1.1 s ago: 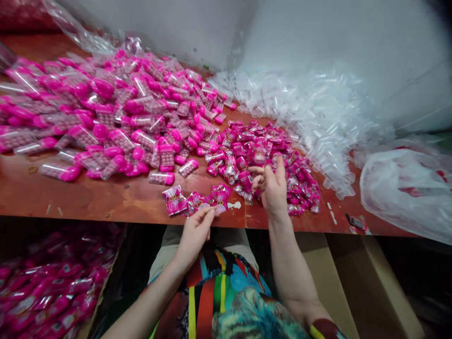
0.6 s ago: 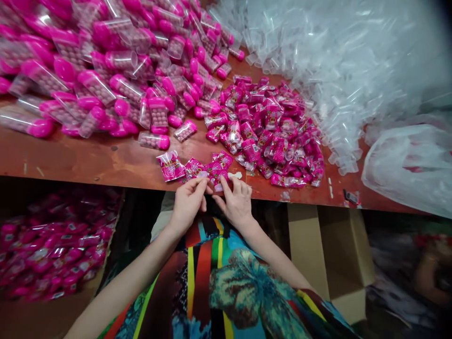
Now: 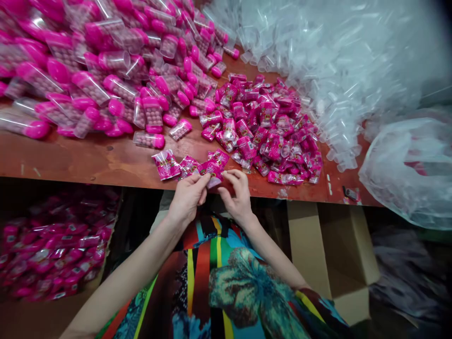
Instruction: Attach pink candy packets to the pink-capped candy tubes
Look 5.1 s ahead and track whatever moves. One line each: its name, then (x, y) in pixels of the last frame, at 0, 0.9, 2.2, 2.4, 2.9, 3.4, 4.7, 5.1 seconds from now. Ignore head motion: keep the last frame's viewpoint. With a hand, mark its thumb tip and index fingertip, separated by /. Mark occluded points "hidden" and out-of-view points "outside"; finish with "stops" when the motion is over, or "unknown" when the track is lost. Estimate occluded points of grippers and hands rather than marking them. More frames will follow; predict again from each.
pink candy packet: (211, 171) (189, 158) (154, 147) (171, 147) (188, 147) (195, 148) (197, 149) (194, 155)
pink-capped candy tube: (180, 130) (180, 130) (200, 145) (206, 156) (210, 164) (211, 168) (214, 169) (213, 172)
left hand: (215, 175)/(209, 188) (198, 159)/(197, 173) (154, 143)/(146, 154) (170, 143)/(161, 156) (190, 142)/(185, 156) (204, 154)/(204, 170) (208, 159)/(206, 178) (208, 163)/(209, 176)
right hand: (221, 187)/(221, 173) (198, 157)/(197, 161) (203, 146)/(201, 143) (210, 155)/(210, 154) (215, 165)/(216, 165) (209, 173)/(215, 160) (210, 175)/(213, 156) (209, 181)/(212, 161)

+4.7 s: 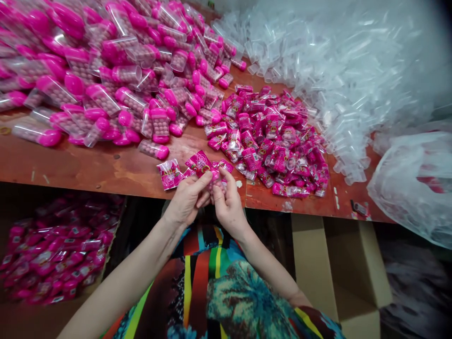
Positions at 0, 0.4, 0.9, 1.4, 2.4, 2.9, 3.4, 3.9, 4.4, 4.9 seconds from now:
pink candy packet: (203, 163) (199, 168) (204, 171) (212, 173) (248, 148) (247, 165) stops
pink-capped candy tube: (219, 183) (217, 185) (212, 188) (217, 186) (249, 159) hidden hidden hidden hidden hidden
pink candy packet: hidden hidden hidden hidden (220, 175) (218, 177) (219, 175) (195, 164) (166, 139) (178, 141)
pink-capped candy tube: hidden hidden hidden hidden hidden hidden hidden hidden (204, 114) (215, 147)
left hand: (213, 173)/(210, 192) (213, 176)/(213, 190) (217, 182)/(214, 193) (220, 182)/(215, 195) (209, 176)/(208, 172) (213, 185)/(211, 180) (222, 181)/(213, 188) (204, 166)/(195, 183) (168, 143)/(159, 154) (178, 141)/(167, 150)
right hand: (215, 189)/(218, 169) (213, 194)/(216, 174) (216, 189)/(217, 174) (220, 187)/(220, 174) (256, 159)/(258, 144) (224, 178)/(221, 174) (225, 176)/(228, 167) (211, 166)/(204, 160) (207, 121)/(209, 112) (219, 142)/(219, 143)

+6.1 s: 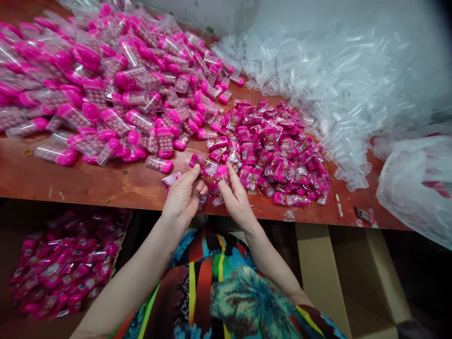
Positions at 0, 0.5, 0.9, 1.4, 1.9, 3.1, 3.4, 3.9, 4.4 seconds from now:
pink candy packet: (202, 165) (205, 165) (202, 167) (201, 166) (214, 177) (209, 180) (216, 172) hidden hidden
pink-capped candy tube: (222, 178) (221, 183) (216, 186) (216, 185) (219, 189) (213, 188) (218, 183) hidden hidden
left hand: (204, 165)/(196, 174) (207, 167)/(204, 178) (214, 177)/(207, 179) (214, 176)/(209, 184) (224, 190)/(220, 202) (217, 188)/(216, 193) (211, 182)/(211, 180) (203, 187)/(206, 185) (216, 189)/(208, 201)
right hand: (221, 182)/(226, 162) (214, 189)/(224, 166) (210, 195)/(221, 168) (219, 192)/(220, 175) (223, 188)/(220, 179) (218, 195)/(217, 184) (226, 182)/(224, 173) (218, 195)/(218, 188) (220, 190)/(224, 180)

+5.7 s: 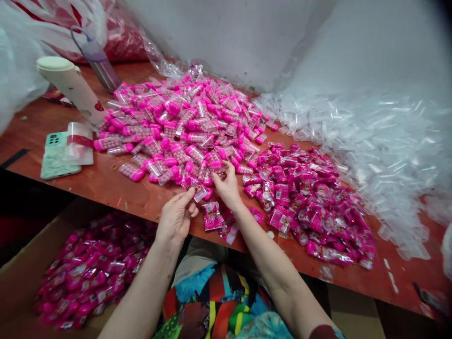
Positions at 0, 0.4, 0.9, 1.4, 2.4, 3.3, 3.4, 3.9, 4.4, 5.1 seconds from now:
pink candy packet: (198, 190) (215, 189) (236, 195) (244, 200) (250, 206) (249, 209) (250, 207) hidden hidden hidden
pink-capped candy tube: (218, 170) (240, 196) (261, 219) (262, 221) (259, 226) (253, 222) (254, 222) hidden hidden hidden
pink candy packet: hidden hidden hidden hidden hidden hidden hidden (259, 220) (256, 220) (245, 221)
left hand: (199, 190)/(193, 195) (217, 190)/(210, 195) (238, 194)/(233, 199) (248, 201)/(242, 209) (260, 214)/(253, 226) (259, 220)/(254, 231) (260, 219)/(256, 231) (224, 201)/(227, 204) (250, 220)/(250, 225) (244, 222)/(240, 218)
right hand: (213, 174)/(220, 163) (240, 197)/(238, 187) (266, 211)/(252, 217) (270, 218)/(260, 209) (265, 218)/(258, 209) (256, 222)/(254, 216) (256, 222)/(254, 216) (294, 197)/(288, 190) (256, 221)/(255, 218) (248, 222)/(246, 220)

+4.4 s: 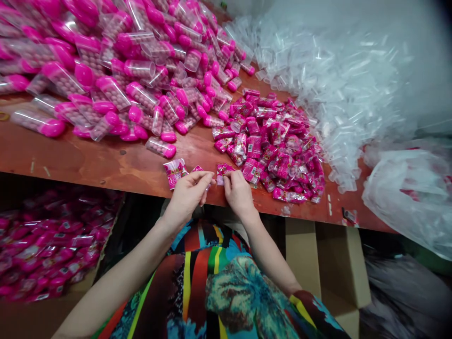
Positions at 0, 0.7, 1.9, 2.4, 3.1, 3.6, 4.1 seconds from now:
pink candy packet: (223, 174) (207, 174) (171, 161) (113, 147) (197, 156) (214, 158) (214, 160)
pink-capped candy tube: (161, 148) (161, 148) (161, 148) (162, 150) (220, 165) (223, 176) (223, 176)
left hand: (214, 173)/(216, 179) (209, 177)/(205, 174) (183, 165)/(177, 180) (130, 149)/(126, 159) (202, 159)/(199, 162) (213, 162)/(209, 172) (214, 161)/(209, 172)
right hand: (226, 177)/(224, 175) (215, 177)/(213, 176) (190, 165)/(186, 156) (161, 155)/(157, 144) (220, 166)/(223, 162) (227, 174)/(229, 175) (229, 174)/(228, 177)

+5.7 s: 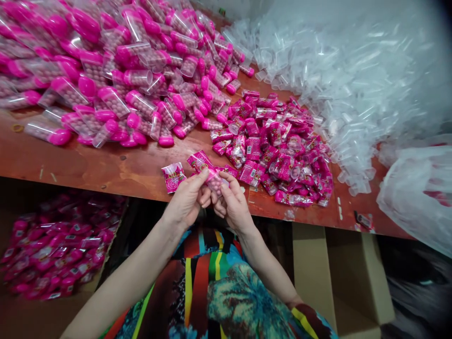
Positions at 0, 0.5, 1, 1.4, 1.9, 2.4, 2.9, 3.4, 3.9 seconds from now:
pink candy packet: (201, 163) (215, 173) (219, 176) (213, 175) hidden hidden hidden hidden hidden
pink candy packet: hidden hidden hidden hidden (208, 184) (212, 198) (217, 196) (220, 194) (220, 185)
left hand: (212, 171)/(214, 187) (225, 184)/(217, 200) (229, 189)/(220, 205) (227, 186)/(220, 202) (192, 173)/(198, 175) (215, 206)/(216, 219) (217, 192)/(214, 202) (218, 190)/(213, 196) (210, 195)/(208, 187)
right hand: (222, 184)/(219, 175) (226, 184)/(221, 173) (229, 185)/(221, 190) (225, 179)/(220, 190) (211, 195)/(218, 176) (221, 212)/(216, 207) (221, 209)/(215, 208) (232, 195)/(231, 187) (235, 184)/(236, 173)

